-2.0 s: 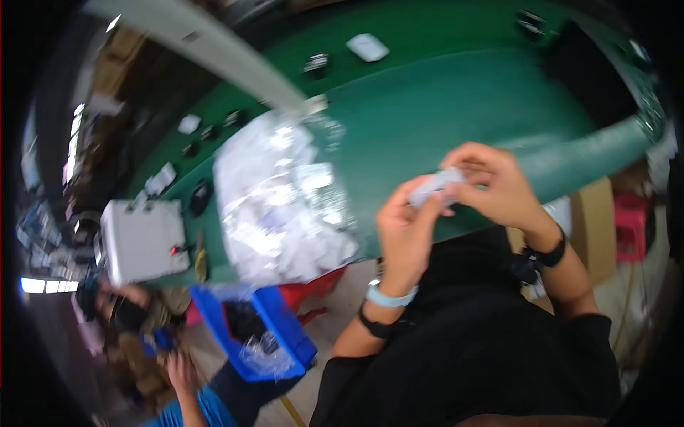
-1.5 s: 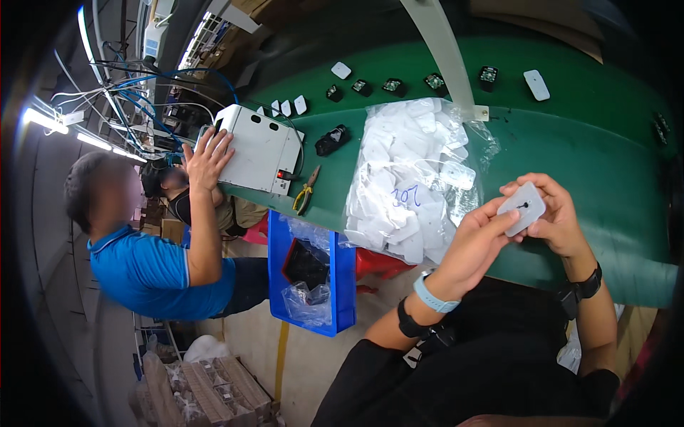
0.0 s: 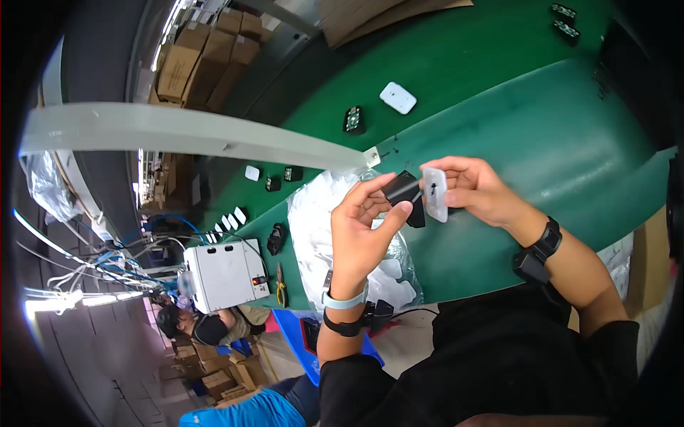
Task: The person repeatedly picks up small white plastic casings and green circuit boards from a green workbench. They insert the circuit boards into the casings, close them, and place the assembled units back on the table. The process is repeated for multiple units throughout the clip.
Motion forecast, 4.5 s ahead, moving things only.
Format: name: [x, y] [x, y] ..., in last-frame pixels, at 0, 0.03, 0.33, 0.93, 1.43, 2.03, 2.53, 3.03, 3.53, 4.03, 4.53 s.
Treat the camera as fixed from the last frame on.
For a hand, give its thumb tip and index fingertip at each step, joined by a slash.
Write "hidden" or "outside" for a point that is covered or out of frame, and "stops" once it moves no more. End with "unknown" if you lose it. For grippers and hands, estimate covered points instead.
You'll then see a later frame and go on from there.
white plastic cover: [435, 194] [433, 194] [431, 180] [419, 180] [418, 183] [452, 62] [421, 80] stops
black casing with circuit board: [405, 196] [408, 195] [418, 190] [415, 193] [413, 192] [455, 68] hidden hidden hidden hidden hidden
white plastic cover: hidden hidden hidden hidden hidden hidden hidden hidden [511, 228] [484, 155] [495, 152]
left hand: [401, 208]/[389, 177] [406, 206]/[393, 176] [422, 201]/[409, 171] [417, 200]/[401, 173] [412, 199]/[394, 176] [394, 251]/[386, 239] [385, 250]/[387, 238] [384, 250]/[379, 246] [505, 198]/[508, 201] [477, 138]/[476, 138] [499, 146]/[490, 132]
right hand: [444, 196]/[423, 168] [440, 198]/[421, 168] [439, 199]/[420, 166] [436, 198]/[426, 185] [438, 206]/[427, 186] [457, 70]/[458, 59] [479, 171]/[477, 150] [519, 199]/[522, 188] [591, 98]/[596, 71] [567, 218]/[569, 172] [600, 105]/[598, 100]

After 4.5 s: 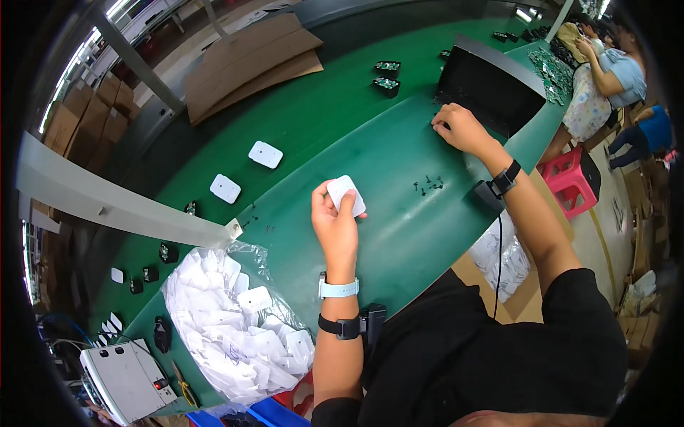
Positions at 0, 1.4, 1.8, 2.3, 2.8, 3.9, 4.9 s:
white plastic cover: [346, 196] [337, 201] [343, 217] [343, 221] [329, 205] [350, 203] [325, 206]
black casing with circuit board: [136, 285] [136, 285] [136, 285] [136, 285] [136, 285] hidden [308, 231]
small black peg: hidden [339, 184] [342, 202] [338, 200] [334, 197] [340, 195] [332, 202]
left hand: [349, 190]/[338, 181] [328, 198]/[326, 182] [326, 203]/[340, 200] [332, 207]/[343, 199] [329, 203]/[333, 186] [132, 292]/[134, 299] [319, 236]/[293, 210]
right hand: [439, 126]/[437, 123] [348, 185]/[348, 177] [356, 198]/[352, 194] [358, 203]/[350, 200] [347, 202]/[331, 171] [350, 198]/[322, 185] [346, 217]/[319, 192]

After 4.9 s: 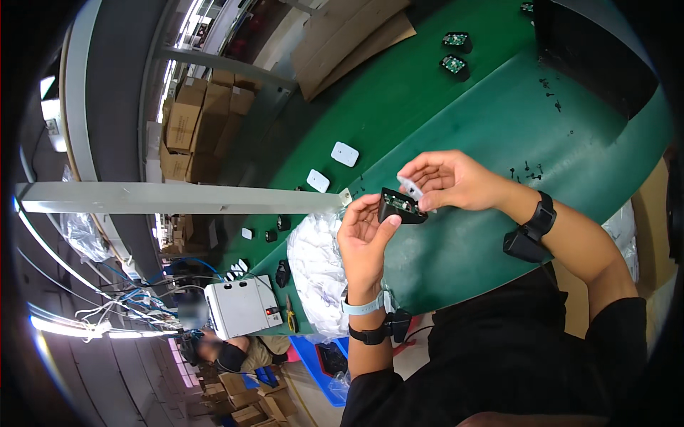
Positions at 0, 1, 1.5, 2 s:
white plastic cover: [411, 190] [412, 178] [371, 116] [369, 122]
black casing with circuit board: [401, 207] [397, 185] [372, 122] [372, 126]
left hand: [398, 220]/[377, 195] [400, 193]/[386, 175] [366, 110]/[363, 105] [352, 120]/[330, 109]
right hand: [421, 207]/[402, 179] [416, 200]/[407, 167] [456, 127]/[458, 126] [523, 158]/[520, 157]

